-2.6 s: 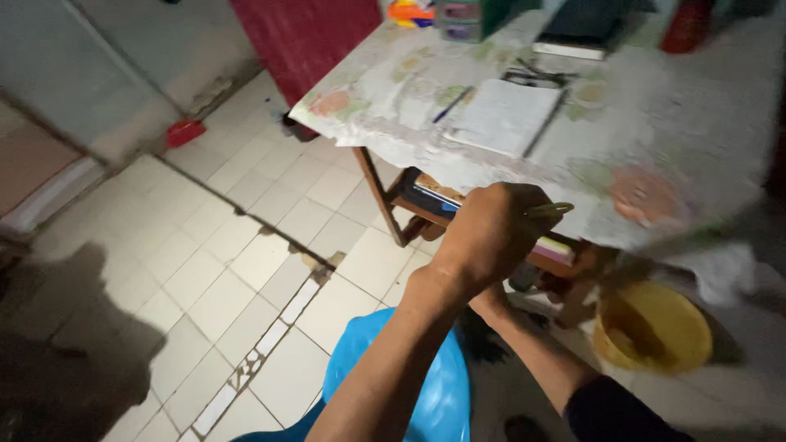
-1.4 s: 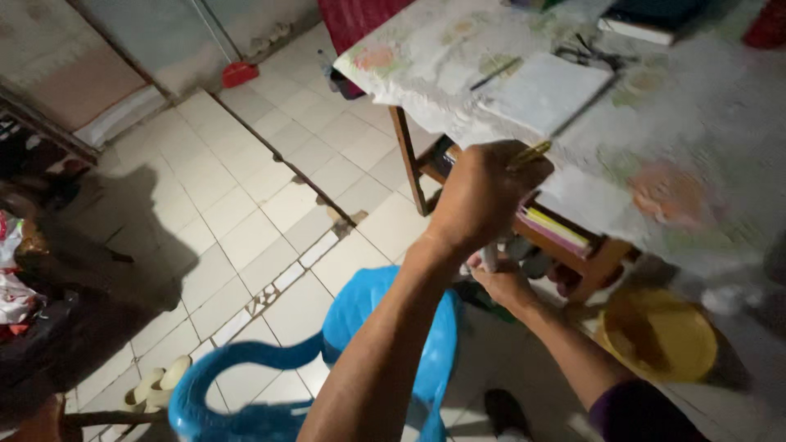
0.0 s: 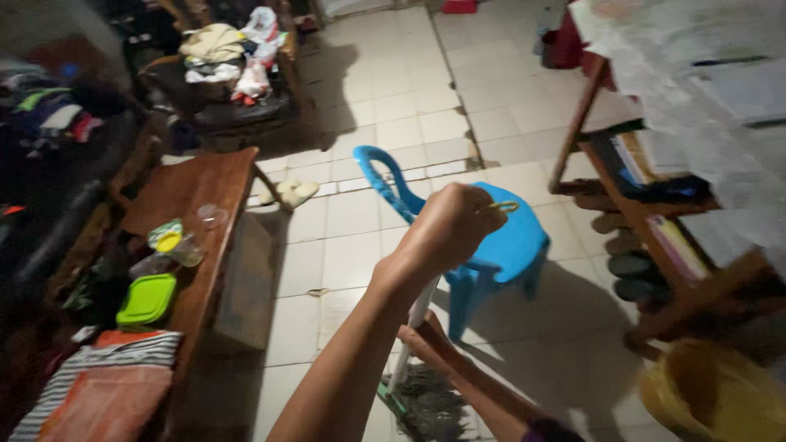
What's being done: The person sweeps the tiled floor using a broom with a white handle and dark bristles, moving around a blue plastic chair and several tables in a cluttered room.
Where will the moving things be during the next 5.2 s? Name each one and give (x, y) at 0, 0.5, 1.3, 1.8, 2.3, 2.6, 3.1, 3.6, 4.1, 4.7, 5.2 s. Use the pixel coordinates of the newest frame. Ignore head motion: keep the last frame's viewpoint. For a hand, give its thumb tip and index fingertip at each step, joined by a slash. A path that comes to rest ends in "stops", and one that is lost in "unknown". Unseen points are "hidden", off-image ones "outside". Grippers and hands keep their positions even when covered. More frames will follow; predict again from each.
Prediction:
white-handled mop-like broom with dark strands: (415, 319) (377, 270) (281, 228) (335, 166) (267, 125) (286, 107) (432, 108) (396, 86) (355, 67) (477, 97) (499, 99)
left hand: (504, 215)/(492, 227) (377, 208)/(378, 205) (274, 146)/(280, 144) (310, 99)/(315, 108) (262, 51)/(264, 57) (285, 24)/(290, 29) (407, 57)/(413, 58) (389, 17)/(395, 20) outside (480, 10)/(486, 12) (501, 15)/(508, 19)
right hand: (396, 327)/(397, 325) (377, 274)/(374, 268) (294, 248)/(289, 244) (354, 185)/(352, 184) (282, 154)/(281, 149) (297, 132)/(301, 141) (435, 135)/(443, 128) (407, 117)/(408, 116) (355, 102)/(353, 100) (483, 130)/(492, 122) (516, 137)/(521, 134)

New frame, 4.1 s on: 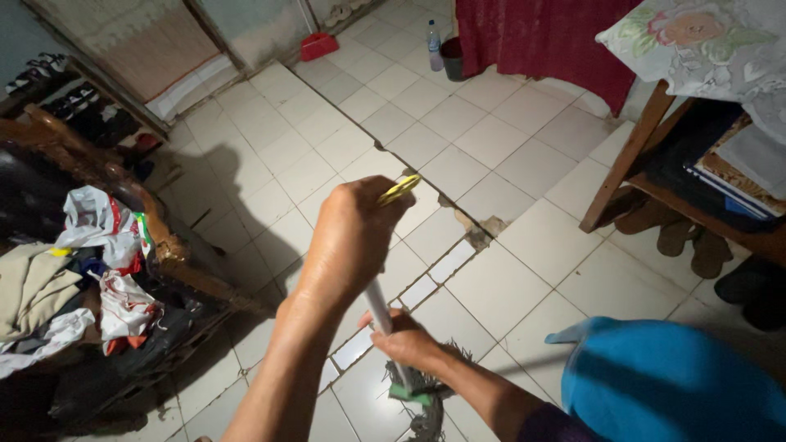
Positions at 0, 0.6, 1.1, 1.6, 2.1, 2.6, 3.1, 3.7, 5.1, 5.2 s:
white-handled mop-like broom with dark strands: (382, 319) (582, 242) (615, 230) (500, 238) (443, 287) (440, 407) outside outside outside outside
left hand: (408, 196)/(408, 198) (655, 163)/(651, 154) (681, 148)/(682, 145) (564, 136)/(562, 128) (475, 181)/(467, 194) (470, 396)/(459, 374) outside outside unknown
right hand: (375, 335)/(366, 327) (545, 244)/(548, 226) (601, 236)/(602, 228) (490, 226)/(483, 223) (438, 299)/(429, 290) (437, 370)/(435, 352) outside outside outside outside

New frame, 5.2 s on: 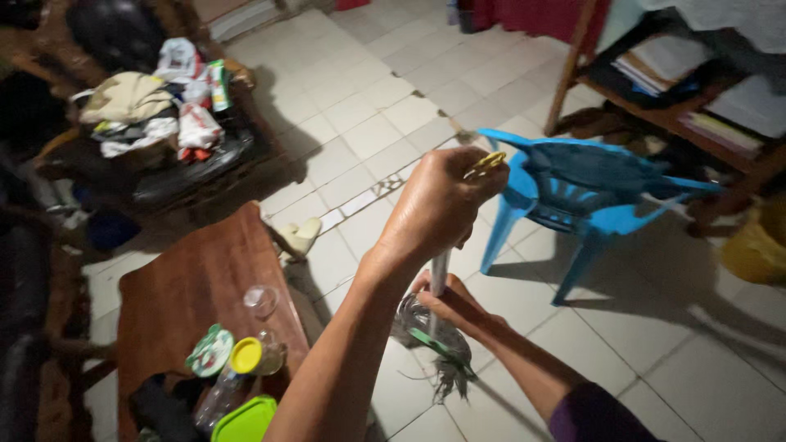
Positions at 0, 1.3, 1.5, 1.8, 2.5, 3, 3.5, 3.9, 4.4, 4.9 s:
white-handled mop-like broom with dark strands: (438, 280) (781, 275) (762, 233) (777, 216) (785, 101) (710, 93) (745, 65) outside (783, 81) outside
left hand: (508, 172)/(505, 174) outside outside outside outside outside outside outside outside outside
right hand: (425, 296)/(417, 291) (689, 245)/(696, 235) (684, 235)/(685, 240) (710, 204)/(710, 209) (714, 90)/(718, 92) (637, 107)/(629, 113) (676, 99)/(667, 106) (757, 119)/(758, 127) (710, 112)/(702, 112) (738, 139)/(734, 133)

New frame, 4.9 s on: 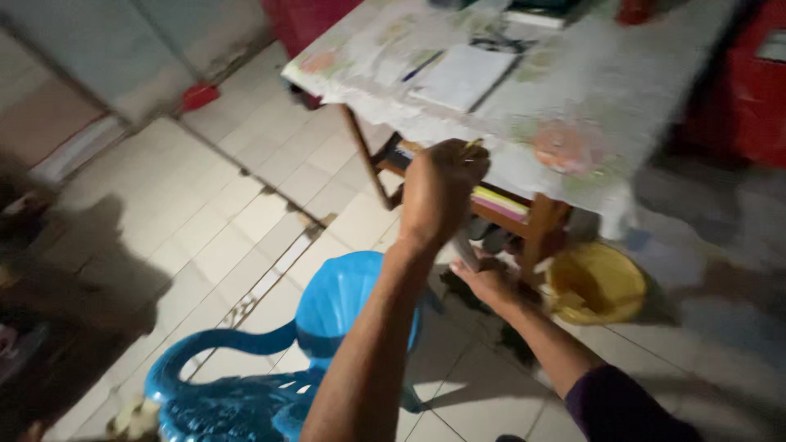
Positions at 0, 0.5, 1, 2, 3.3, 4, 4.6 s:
white-handled mop-like broom with dark strands: (470, 258) (603, 374) (701, 370) (501, 388) outside outside outside
left hand: (483, 161)/(478, 158) (692, 300)/(678, 290) outside (624, 327)/(623, 311) outside outside outside
right hand: (455, 262)/(458, 249) (578, 356)/(591, 334) (648, 340)/(655, 339) (471, 371)/(470, 362) (557, 401)/(557, 382) outside outside

